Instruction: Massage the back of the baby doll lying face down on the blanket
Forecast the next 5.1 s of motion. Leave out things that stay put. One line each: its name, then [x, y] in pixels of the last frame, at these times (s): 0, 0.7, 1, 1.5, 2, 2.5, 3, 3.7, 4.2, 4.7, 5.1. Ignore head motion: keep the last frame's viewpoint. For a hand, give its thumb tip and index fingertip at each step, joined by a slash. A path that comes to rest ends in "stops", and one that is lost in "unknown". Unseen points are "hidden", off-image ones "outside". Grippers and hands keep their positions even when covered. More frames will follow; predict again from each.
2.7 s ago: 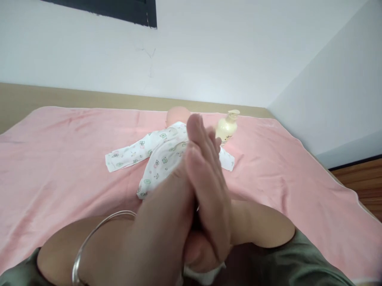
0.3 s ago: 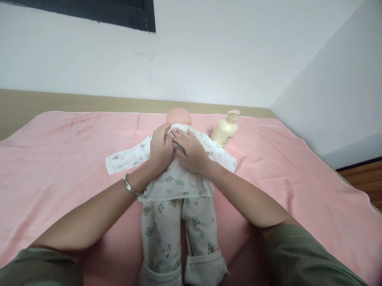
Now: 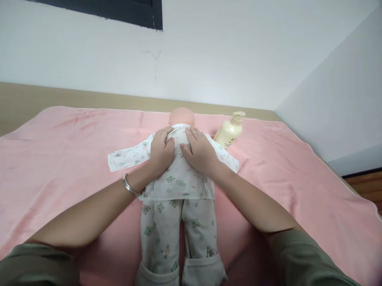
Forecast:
left hand: [171, 138]/[174, 128] [171, 138]/[176, 131] [170, 138]/[176, 130] [171, 137]/[175, 130] [170, 139]/[173, 130] [174, 142]/[176, 131] [178, 143]/[180, 132] [178, 144]/[179, 132] [171, 134]/[175, 130] [173, 135]/[176, 130] [176, 136]/[179, 140]
right hand: [182, 144]/[185, 129] [179, 146]/[179, 131] [177, 147]/[173, 134] [178, 150]/[173, 137] [178, 149]/[180, 134] [184, 138]/[187, 127] [186, 135]/[187, 127] [184, 139]/[187, 125] [179, 144]/[181, 131] [183, 140]/[184, 126] [183, 144]/[182, 135]

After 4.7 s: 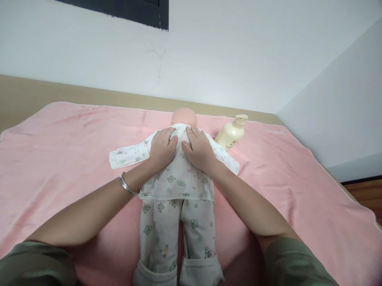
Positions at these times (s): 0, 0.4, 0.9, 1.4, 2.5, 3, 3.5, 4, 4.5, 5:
left hand: [175, 135]/[178, 131] [178, 137]/[181, 141] [180, 140]/[181, 143] [179, 139]/[179, 138] [178, 139]/[178, 144] [178, 138]/[179, 141] [178, 138]/[180, 141] [178, 138]/[180, 140] [181, 143]/[182, 135] [179, 137]/[179, 139]
right hand: [185, 140]/[186, 127] [185, 145]/[184, 135] [186, 138]/[189, 128] [186, 141]/[185, 135] [184, 144]/[182, 137] [186, 140]/[181, 137] [185, 139]/[182, 138] [185, 139]/[182, 136] stops

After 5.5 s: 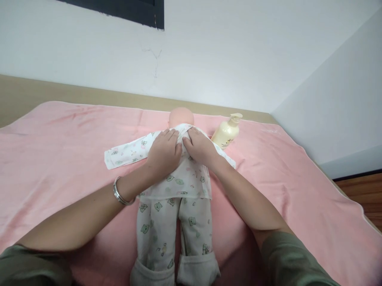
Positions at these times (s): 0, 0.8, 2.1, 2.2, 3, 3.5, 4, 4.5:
left hand: [178, 141]/[179, 135] [178, 140]/[178, 139] [176, 135]/[174, 139] [176, 135]/[174, 139] [176, 136]/[176, 136] [175, 136]/[175, 130] [176, 135]/[176, 133] [178, 137]/[175, 126]
right hand: [184, 136]/[183, 135] [184, 140]/[183, 137] [183, 137]/[183, 134] [182, 138]/[183, 134] [182, 142]/[179, 127] [186, 140]/[180, 125] [187, 140]/[180, 128] [193, 138]/[185, 125]

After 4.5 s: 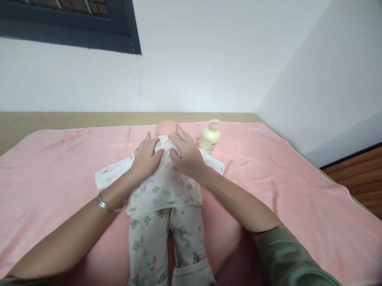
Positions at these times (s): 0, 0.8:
left hand: [163, 148]/[161, 138] [191, 106]/[204, 112]
right hand: [175, 147]/[167, 136] [203, 115]/[199, 117]

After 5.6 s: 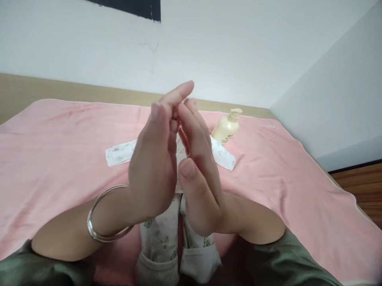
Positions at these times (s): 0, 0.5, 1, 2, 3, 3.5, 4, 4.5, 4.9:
left hand: [162, 102]/[191, 84] [170, 102]/[183, 76] unknown
right hand: [179, 157]/[166, 101] [167, 156]/[152, 108] [203, 124]/[189, 99] [180, 132]/[178, 122] [176, 146]/[174, 130] [181, 139]/[188, 128] [184, 133]/[188, 129] [185, 131]/[187, 129] [179, 144]/[179, 130]

